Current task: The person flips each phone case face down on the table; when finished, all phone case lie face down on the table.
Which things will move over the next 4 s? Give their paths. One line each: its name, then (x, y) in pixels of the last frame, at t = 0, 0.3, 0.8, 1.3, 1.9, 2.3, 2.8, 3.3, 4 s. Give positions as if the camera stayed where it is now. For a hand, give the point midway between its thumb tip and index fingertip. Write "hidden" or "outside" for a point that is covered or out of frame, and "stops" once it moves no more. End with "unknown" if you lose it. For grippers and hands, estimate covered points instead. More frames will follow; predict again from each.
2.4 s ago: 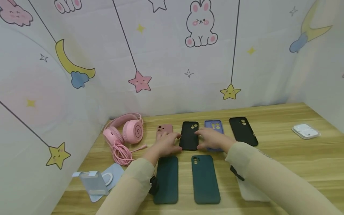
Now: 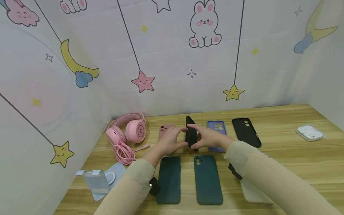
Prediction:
right hand: (185, 135) (186, 134) (188, 134) (194, 133) (196, 132) (197, 134) (195, 140) (197, 141) (201, 136)

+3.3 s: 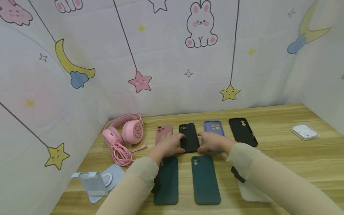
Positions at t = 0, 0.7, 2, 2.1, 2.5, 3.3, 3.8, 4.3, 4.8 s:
left hand: (182, 143) (184, 140) (207, 139) (206, 139) (207, 141) (208, 141) (209, 138) (209, 136) (211, 134)
right hand: (194, 141) (198, 136) (221, 140) (221, 140) (221, 141) (221, 141) (222, 141) (218, 138) (216, 132)

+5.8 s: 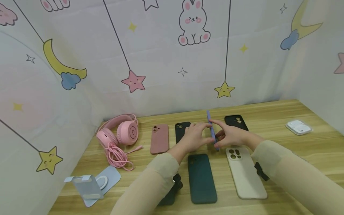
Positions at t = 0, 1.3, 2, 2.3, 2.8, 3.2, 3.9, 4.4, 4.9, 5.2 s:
left hand: (210, 132) (204, 132) (204, 134) (205, 138) (206, 141) (204, 141) (205, 141) (213, 135) (221, 134) (226, 137)
right hand: (208, 131) (215, 130) (218, 131) (216, 132) (217, 134) (218, 136) (220, 133) (230, 132) (237, 134) (238, 134)

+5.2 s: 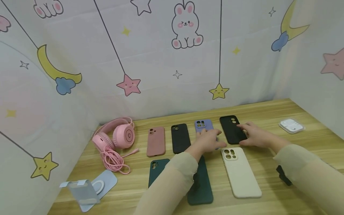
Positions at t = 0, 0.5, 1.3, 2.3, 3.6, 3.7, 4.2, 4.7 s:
black phone case: (233, 130) (233, 130) (232, 130) (233, 126) (237, 126) (237, 126) (240, 126) (243, 125)
left hand: (221, 138) (225, 143) (228, 145) (230, 138) (220, 134) (218, 134) (209, 135) (198, 133)
right hand: (233, 134) (235, 132) (234, 133) (231, 128) (233, 128) (233, 128) (236, 127) (241, 127)

